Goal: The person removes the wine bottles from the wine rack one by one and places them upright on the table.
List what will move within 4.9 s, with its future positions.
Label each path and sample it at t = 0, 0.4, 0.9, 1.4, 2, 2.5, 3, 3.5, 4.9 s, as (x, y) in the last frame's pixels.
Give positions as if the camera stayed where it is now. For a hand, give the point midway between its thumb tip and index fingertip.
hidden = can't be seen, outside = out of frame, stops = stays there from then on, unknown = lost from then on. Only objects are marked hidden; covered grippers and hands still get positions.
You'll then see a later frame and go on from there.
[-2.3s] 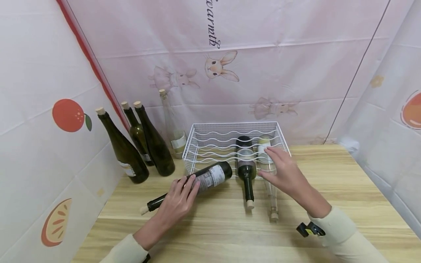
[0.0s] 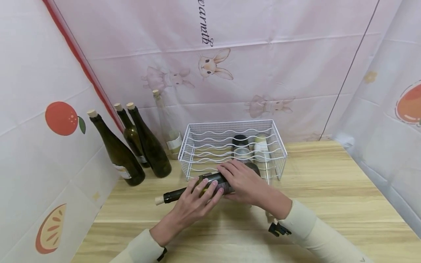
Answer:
green wine bottle with dark label: (222, 183) (225, 182) (232, 179) (242, 170) (253, 158) (266, 146) (287, 137) (301, 133) (303, 132)
left hand: (214, 192) (216, 191) (222, 189) (227, 190) (228, 184) (227, 181) (229, 172) (233, 166) (246, 166)
right hand: (216, 181) (221, 181) (228, 178) (241, 169) (258, 161) (276, 154) (294, 146) (303, 144) (298, 136)

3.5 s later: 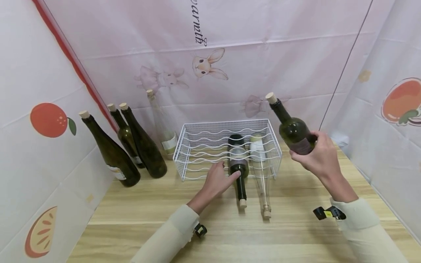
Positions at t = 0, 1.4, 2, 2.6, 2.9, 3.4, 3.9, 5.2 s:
left hand: (228, 166) (241, 166) (240, 165) (242, 166) (242, 165) (241, 164) (238, 165) (232, 170)
right hand: (297, 144) (293, 136) (289, 134) (289, 135) (290, 135) (291, 135) (291, 135) (290, 139)

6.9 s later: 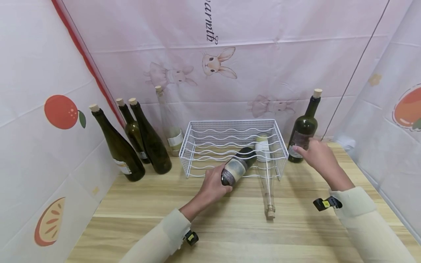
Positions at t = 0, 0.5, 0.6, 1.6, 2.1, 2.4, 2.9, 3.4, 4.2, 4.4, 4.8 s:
green wine bottle with pale banded label: (232, 173) (229, 176) (227, 178) (223, 182) (221, 183) (220, 181) (220, 181) (221, 181) (223, 180) stops
left hand: (226, 176) (223, 180) (221, 181) (213, 184) (211, 184) (210, 184) (212, 183) stops
right hand: (295, 147) (291, 142) (290, 143) (268, 152) (253, 164) (245, 168) (235, 174) (228, 175) stops

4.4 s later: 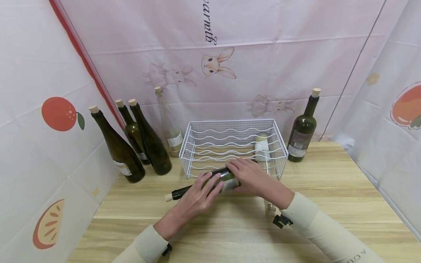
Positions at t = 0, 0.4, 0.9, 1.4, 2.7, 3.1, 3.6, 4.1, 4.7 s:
green wine bottle with pale banded label: (224, 180) (225, 179) (230, 178) (236, 168) (277, 142) (289, 141) (305, 139) (318, 140) (334, 140)
left hand: (215, 185) (215, 183) (217, 182) (213, 178) (220, 175) (231, 174) (240, 173) (245, 171) (251, 170)
right hand: (226, 177) (227, 177) (233, 177) (245, 168) (289, 149) (300, 150) (312, 149) (318, 149) (330, 149)

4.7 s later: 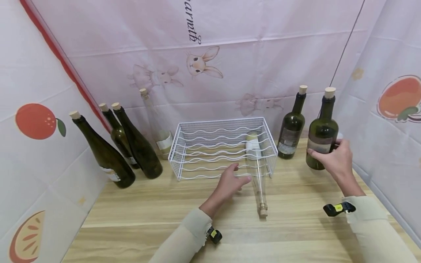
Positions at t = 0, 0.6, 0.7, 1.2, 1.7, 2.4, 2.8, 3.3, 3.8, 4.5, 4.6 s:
green wine bottle with pale banded label: (322, 136) (333, 135) stops
clear corked wine bottle: (257, 165) (257, 165) (257, 165) (257, 165) (257, 166) (257, 165) (257, 165) (255, 165) (254, 166) (250, 167) (249, 168)
left hand: (242, 169) (247, 169) (247, 169) (251, 168) (255, 169) (260, 173) (260, 176) (258, 176) (256, 175) (250, 177) (250, 177)
right hand: (318, 145) (326, 145) stops

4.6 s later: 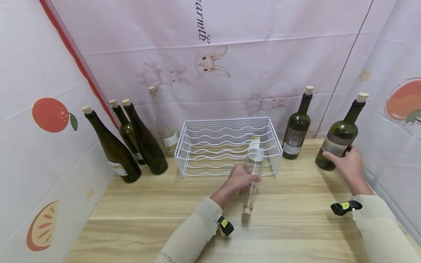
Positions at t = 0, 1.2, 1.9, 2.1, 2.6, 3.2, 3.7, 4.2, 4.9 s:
clear corked wine bottle: (253, 167) (245, 172) (239, 175) (238, 175) (237, 175) (233, 174) stops
left hand: (254, 175) (239, 178) (231, 180) (230, 180) (225, 177) (219, 174) stops
right hand: (331, 148) (339, 134) (322, 133) (315, 134) (303, 138) (289, 144) (275, 149) (262, 158) (247, 172)

